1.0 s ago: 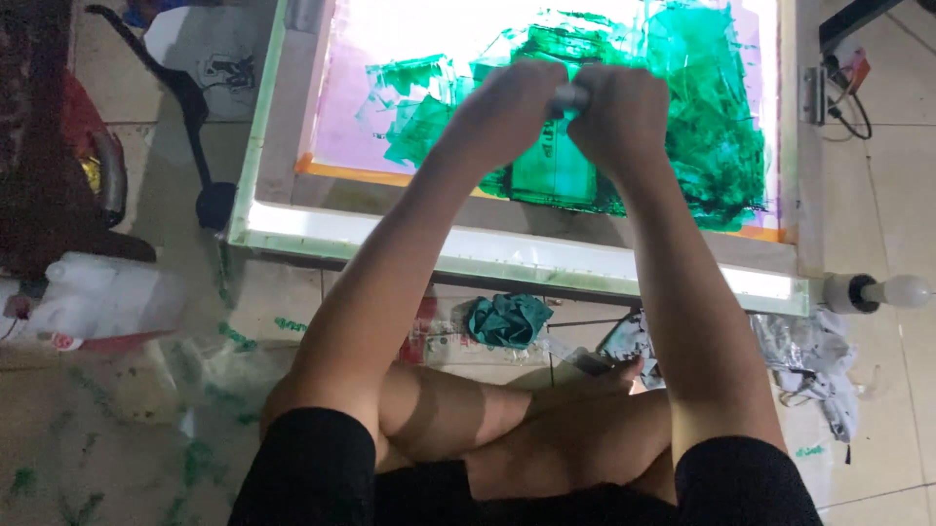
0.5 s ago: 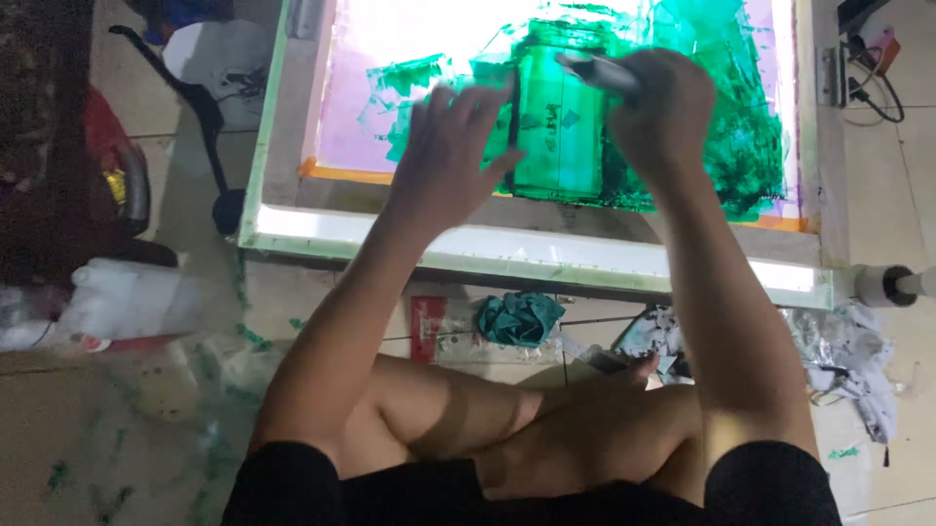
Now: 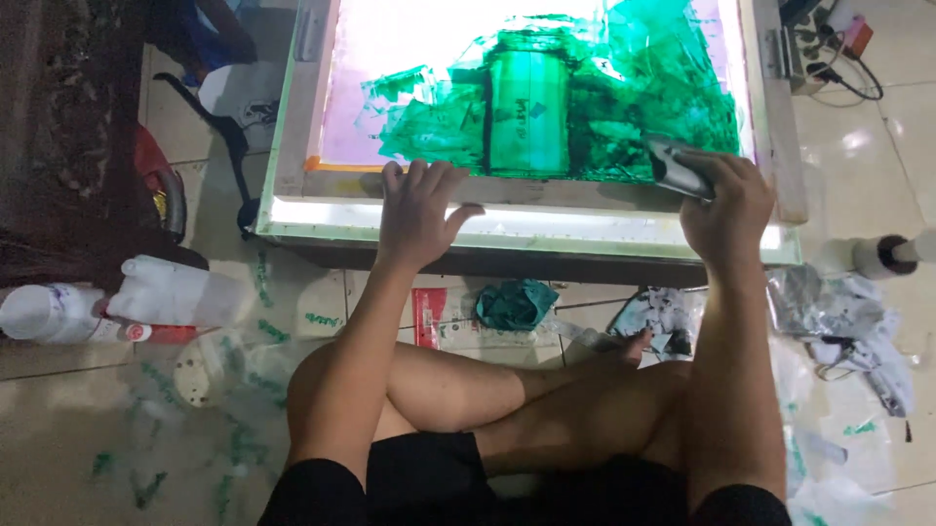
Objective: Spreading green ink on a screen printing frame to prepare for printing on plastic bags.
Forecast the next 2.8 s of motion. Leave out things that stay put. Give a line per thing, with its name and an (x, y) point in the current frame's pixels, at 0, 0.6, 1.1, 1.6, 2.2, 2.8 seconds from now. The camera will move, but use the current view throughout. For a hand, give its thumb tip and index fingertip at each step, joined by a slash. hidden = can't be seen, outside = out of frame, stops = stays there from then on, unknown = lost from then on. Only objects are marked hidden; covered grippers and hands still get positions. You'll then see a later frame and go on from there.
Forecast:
small metal-handled squeegee: (682, 168) (582, 165) (511, 95) (530, 149) (527, 138) (540, 41)
right hand: (703, 198)/(677, 159) (614, 167)/(590, 163) (537, 98)/(520, 85) (541, 166)/(535, 142) (547, 148)/(540, 133) (546, 55)/(556, 43)

